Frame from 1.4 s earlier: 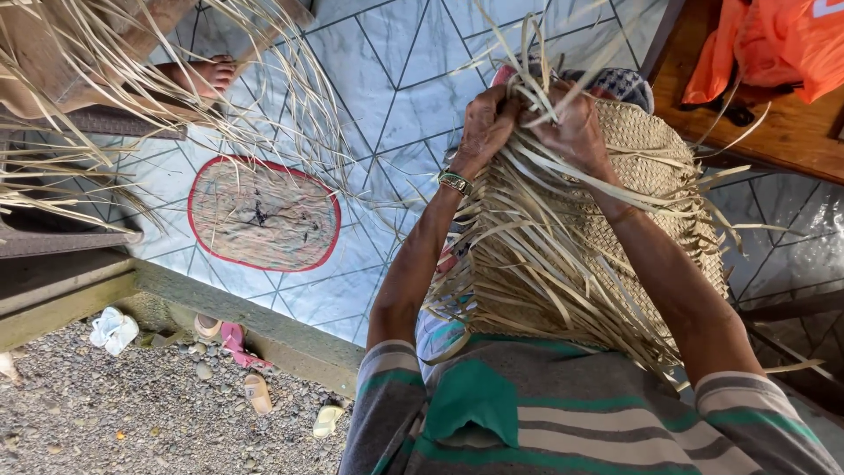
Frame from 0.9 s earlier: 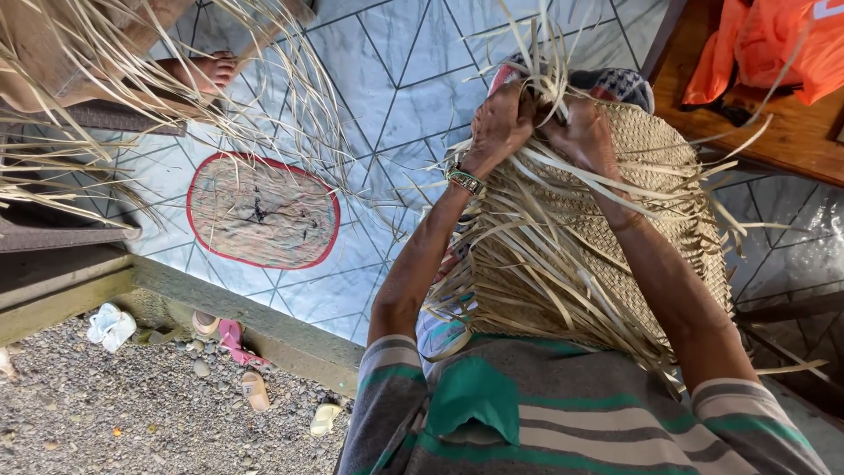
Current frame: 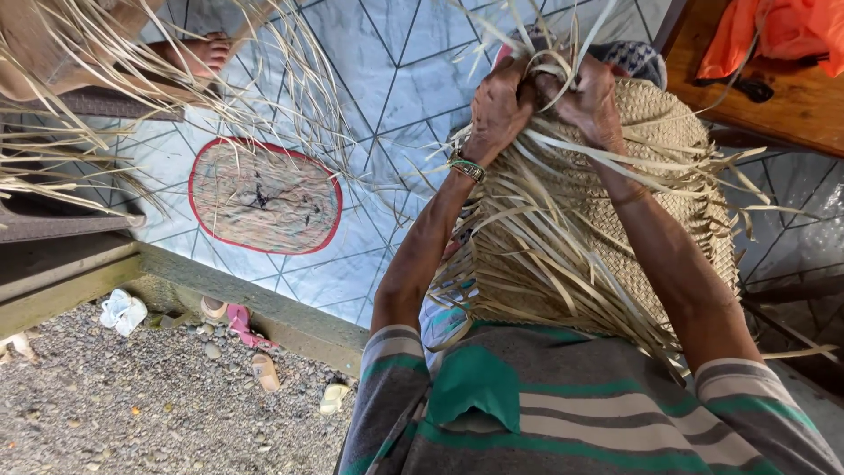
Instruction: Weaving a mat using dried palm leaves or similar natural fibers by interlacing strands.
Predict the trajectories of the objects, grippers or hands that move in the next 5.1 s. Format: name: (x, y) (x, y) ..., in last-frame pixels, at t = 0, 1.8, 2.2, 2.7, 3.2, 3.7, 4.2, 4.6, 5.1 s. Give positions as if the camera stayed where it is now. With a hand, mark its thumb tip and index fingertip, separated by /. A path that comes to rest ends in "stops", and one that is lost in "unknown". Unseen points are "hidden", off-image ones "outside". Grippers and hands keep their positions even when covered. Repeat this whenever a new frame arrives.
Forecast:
left hand: (523, 84)/(534, 67) (537, 67)/(538, 64) (539, 73)/(536, 65) outside/(493, 11) (528, 8)/outside (512, 87)/(500, 95) (545, 87)/(511, 88) (518, 81)/(512, 82) (547, 73)/(538, 66)
right hand: (541, 79)/(543, 68) (572, 84)/(608, 67) (529, 92)/(547, 69) (537, 113)/(546, 92) (535, 116)/(545, 90) (558, 129)/(566, 125) (555, 144)/(555, 147) (626, 105)/(634, 122) (561, 49)/(563, 38)

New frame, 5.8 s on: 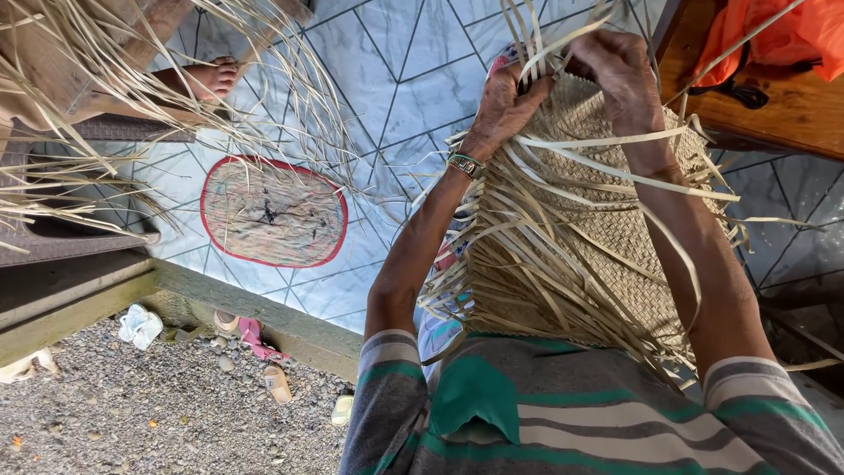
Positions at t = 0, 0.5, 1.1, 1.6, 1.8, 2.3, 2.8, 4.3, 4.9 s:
left hand: (549, 86)/(549, 74) (543, 84)/(546, 73) (542, 95)/(530, 94) (537, 96)/(531, 92) (534, 92)/(528, 88) (535, 96)/(528, 92) (541, 90)/(532, 84) (502, 111)/(500, 117) (505, 108)/(504, 102)
right hand: (579, 49)/(570, 36) (590, 58)/(594, 34) (562, 80)/(574, 98) (541, 69)/(548, 73) (535, 72)/(539, 61) (527, 58)/(529, 48) (542, 42)/(559, 46) (546, 77)/(550, 77) (498, 88)/(495, 73)

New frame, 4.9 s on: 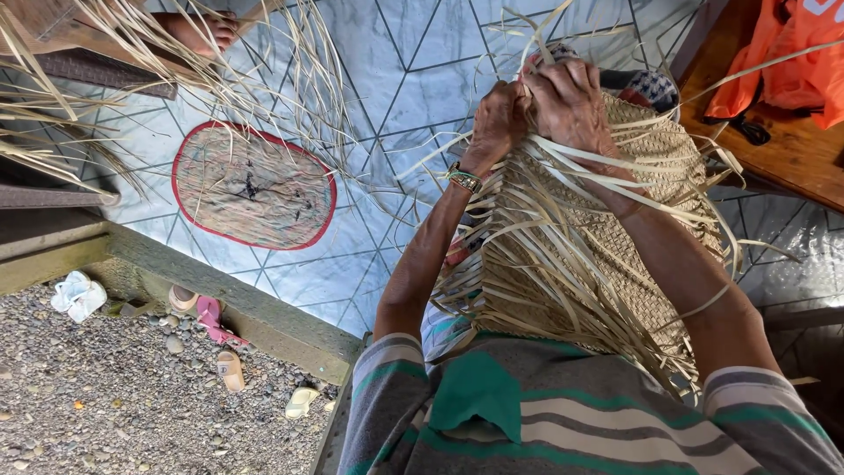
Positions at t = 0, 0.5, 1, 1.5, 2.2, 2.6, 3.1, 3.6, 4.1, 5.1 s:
left hand: (525, 106)/(525, 99) (521, 107)/(527, 102) (529, 107)/(532, 106) (527, 106)/(531, 106) (532, 106)/(537, 98) (539, 94)/(536, 102) (539, 96)/(538, 102) (537, 102)/(542, 97) (543, 91)/(548, 91) (553, 87)/(562, 72)
right hand: (525, 83)/(526, 67) (545, 105)/(532, 80) (537, 116)/(546, 112) (538, 126)/(543, 117) (547, 94)/(542, 78) (544, 111)/(551, 100) (556, 109)/(562, 109) (555, 72)/(555, 67) (591, 88)/(582, 73) (572, 79)/(586, 80)

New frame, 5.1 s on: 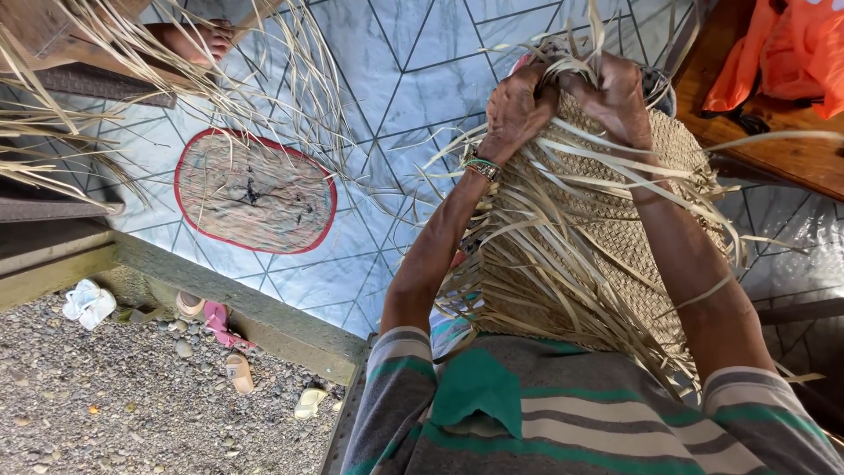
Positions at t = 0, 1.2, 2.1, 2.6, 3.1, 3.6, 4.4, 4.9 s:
partly woven palm leaf mat: (599, 222) (600, 228) (598, 227) (600, 231) (609, 230) (616, 234) (623, 239) (616, 243)
left hand: (549, 87)/(556, 72) (562, 96)/(552, 96) (571, 87)/(565, 88) (574, 93)/(569, 93) (563, 83)/(561, 82) (572, 80)/(559, 85) (571, 76)/(560, 61) (541, 70)/(549, 58)
right hand: (567, 79)/(581, 79) (583, 72)/(583, 66) (591, 80)/(604, 92) (568, 53)/(572, 50) (626, 132)/(653, 85) (681, 287)/(653, 274) (565, 136)/(565, 105) (577, 144)/(580, 119)

